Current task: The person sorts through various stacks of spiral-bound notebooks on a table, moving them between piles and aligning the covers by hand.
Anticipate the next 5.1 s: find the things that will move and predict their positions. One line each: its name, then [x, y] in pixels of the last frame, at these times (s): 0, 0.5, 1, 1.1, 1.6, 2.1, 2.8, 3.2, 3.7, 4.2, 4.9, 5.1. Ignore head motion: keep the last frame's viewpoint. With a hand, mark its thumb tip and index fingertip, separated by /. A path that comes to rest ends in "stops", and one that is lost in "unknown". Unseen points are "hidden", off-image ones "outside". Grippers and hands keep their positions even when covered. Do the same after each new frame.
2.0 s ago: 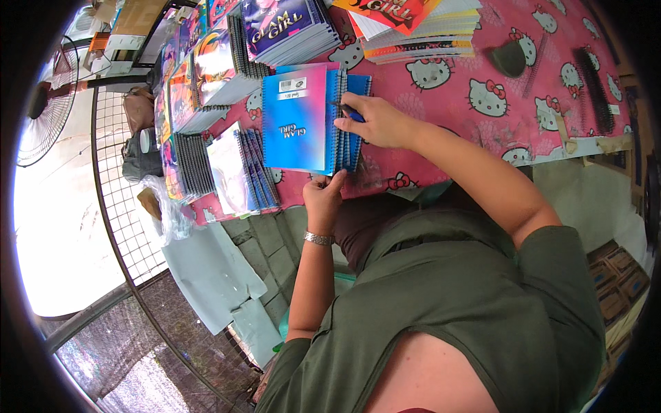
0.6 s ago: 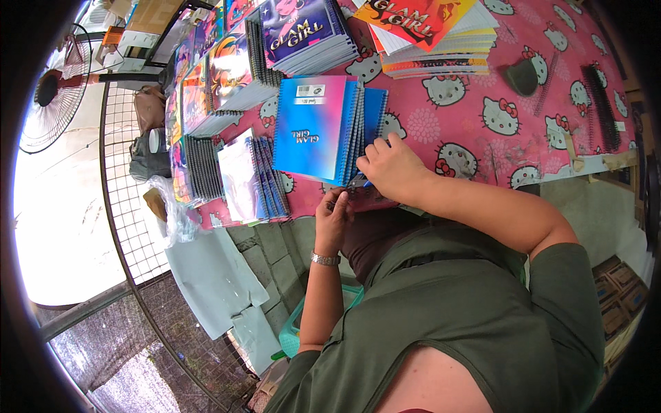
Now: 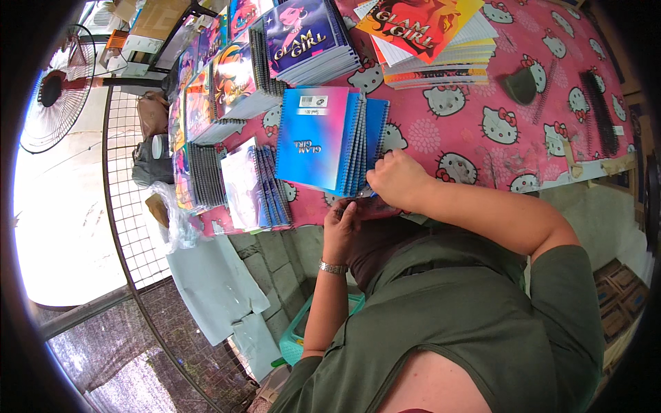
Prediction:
blue-handled cutting pliers: [369, 190] [375, 183] [382, 188] [380, 187] [378, 190] [370, 190] [378, 189] [376, 190] [378, 187] [390, 183] [394, 189] [396, 196]
bunch of black spiral coil offcuts: hidden [352, 206] [356, 209] [358, 208] [348, 218] [327, 164] [326, 166] [324, 166] [325, 166] [327, 165] [324, 165] [307, 167]
left hand: [353, 202]/[357, 200] [364, 195]/[362, 196] [367, 201]/[360, 199] [369, 201]/[360, 200] [355, 214]/[355, 209] [335, 162]/[334, 162] [335, 165]/[336, 164] [334, 165]/[335, 165] [334, 166]/[335, 166] [335, 166]/[336, 167] [331, 164]/[334, 163] [307, 163]/[313, 160]
right hand: [383, 186]/[385, 181] [388, 171]/[389, 165] [393, 178]/[394, 172] [391, 179]/[391, 172] [386, 200]/[379, 176] [370, 209]/[372, 198] [380, 203]/[379, 184] [384, 203]/[385, 189] [387, 197]/[377, 178] [391, 196]/[387, 175] [397, 199]/[391, 179] [400, 202]/[391, 181]

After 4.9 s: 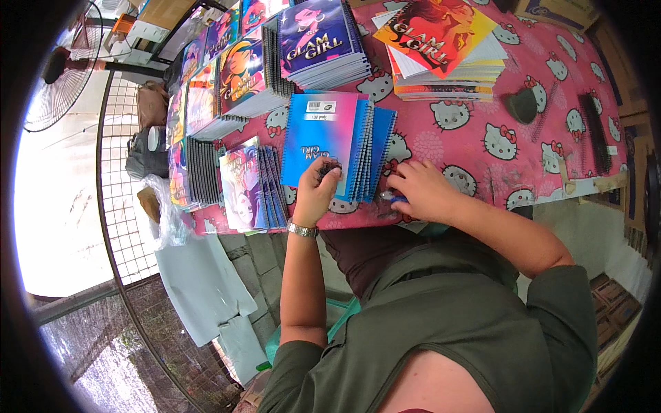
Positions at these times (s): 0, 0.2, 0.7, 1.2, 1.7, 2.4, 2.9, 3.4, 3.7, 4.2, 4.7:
blue-handled cutting pliers: [395, 197] [396, 204] [397, 200] [381, 201] [323, 216] [291, 222] [283, 227] [286, 221] [288, 223] stops
bunch of black spiral coil offcuts: [327, 169] [310, 171] [229, 237] hidden hidden hidden hidden hidden hidden hidden hidden
left hand: [334, 170]/[337, 169] [311, 167]/[317, 164] [214, 241]/[221, 229] [149, 226]/[161, 225] [293, 208]/[271, 192] [276, 210]/[256, 183] [277, 232]/[280, 236] [278, 236]/[286, 235] [278, 235]/[284, 234] [293, 232]/[290, 230] [290, 233]/[287, 232]
right hand: [397, 207]/[392, 187] [400, 211]/[392, 190] [396, 207]/[400, 195] [383, 216]/[379, 197] [318, 224]/[315, 202] [297, 230]/[283, 215] [291, 223]/[288, 217] [294, 213]/[293, 209] [298, 217]/[298, 213] stops

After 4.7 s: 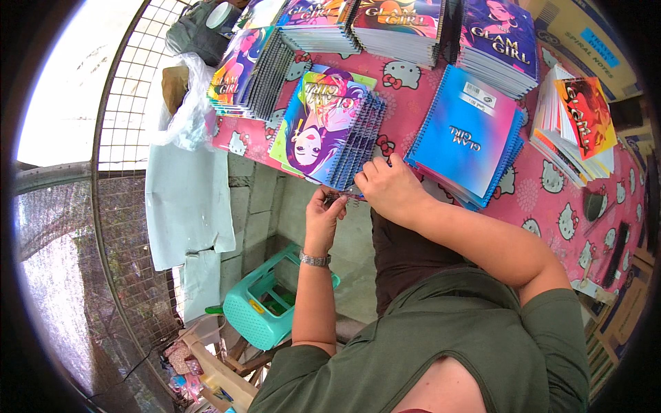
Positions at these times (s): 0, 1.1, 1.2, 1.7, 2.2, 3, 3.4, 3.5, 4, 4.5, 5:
blue-handled cutting pliers: [356, 192] [373, 189] [373, 190] [377, 197] [384, 198] [356, 188] [359, 191] [360, 191] [369, 196] [367, 191] [371, 196]
left hand: [344, 197]/[341, 194] [353, 200]/[350, 197] [356, 200]/[352, 197] [325, 199]/[329, 197] [188, 106]/[195, 108] [346, 167]/[333, 145] [343, 170]/[334, 144] [342, 170]/[334, 145] [347, 175]/[336, 144] [345, 176]/[335, 143] [352, 175]/[338, 141]
right hand: [369, 188]/[371, 182] [385, 190]/[386, 183] [387, 190]/[388, 183] [387, 201]/[391, 191] [379, 209]/[387, 186] [354, 204]/[355, 190] [362, 201]/[359, 180] [361, 200]/[359, 180] [369, 206]/[366, 184] [366, 205]/[367, 189] [373, 205]/[373, 183]

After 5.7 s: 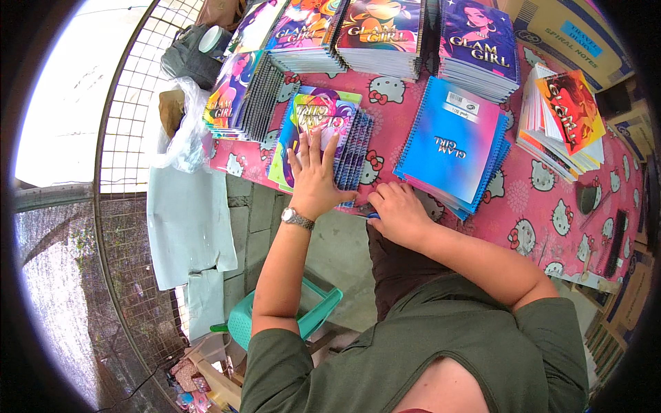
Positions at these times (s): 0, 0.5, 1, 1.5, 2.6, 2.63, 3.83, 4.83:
stack of green and purple spiral notebooks: [321, 142] [321, 142] [344, 147] [345, 153] [316, 144] [316, 136] [312, 122] [312, 122]
blue-handled cutting pliers: [369, 214] [367, 213] [396, 217] [389, 223] [351, 160] [346, 154] [333, 160] [336, 177]
left hand: [351, 196]/[333, 132] [338, 172]/[315, 124] [317, 161]/[315, 161] [324, 175]/[330, 179] [327, 203]/[317, 204] [324, 198]/[320, 203] [316, 176]/[310, 175] [316, 189]/[316, 183]
right hand: [374, 221]/[376, 203] [363, 218]/[372, 207] [383, 234]/[389, 213] [375, 238]/[384, 214] [342, 172]/[348, 155] [339, 166]/[345, 149] [349, 156]/[344, 147] [353, 176]/[353, 172]

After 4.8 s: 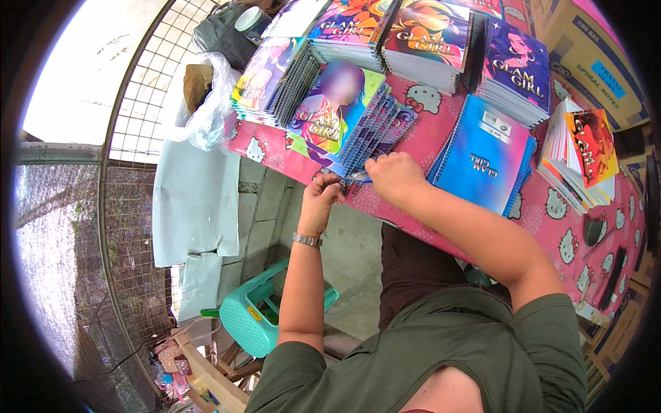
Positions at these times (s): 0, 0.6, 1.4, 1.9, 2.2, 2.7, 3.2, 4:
blue-handled cutting pliers: [360, 177] [366, 179] [371, 181] [382, 187] [378, 182] [363, 170] [373, 193] [367, 186]
left hand: [337, 185]/[338, 180] [340, 189]/[340, 183] [354, 194]/[346, 189] [226, 124]/[236, 127] [235, 87]/[225, 78] [356, 148]/[346, 123] [355, 154]/[348, 124] [353, 158]/[350, 124]
right hand: [377, 178]/[378, 174] [380, 178]/[381, 171] [383, 178]/[384, 168] [390, 192]/[396, 179] [380, 194]/[387, 174] [364, 183]/[364, 159] [355, 173]/[360, 189] [363, 194]/[365, 181]

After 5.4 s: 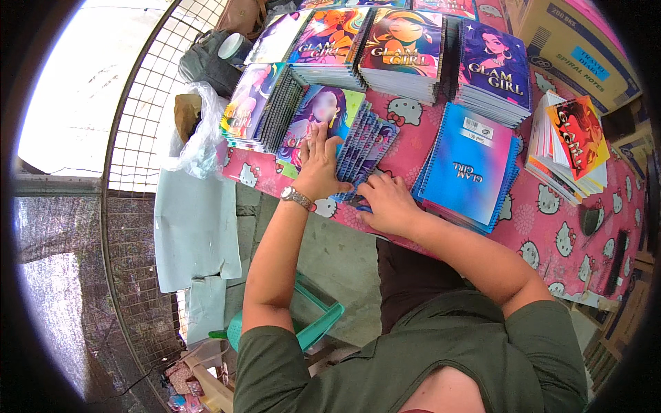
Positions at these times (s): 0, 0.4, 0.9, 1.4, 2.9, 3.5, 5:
stack of green and purple spiral notebooks: [335, 136] [335, 136] [335, 136] [335, 136] [346, 146] [324, 147] [315, 125]
blue-handled cutting pliers: [360, 205] [354, 203] [365, 208] [360, 203] [393, 226] stops
right hand: [362, 213]/[363, 193] [361, 211]/[360, 194] [369, 219]/[369, 196] [364, 215]/[369, 200] [364, 140]/[373, 144] [346, 179]/[359, 117] [500, 167]/[508, 165]

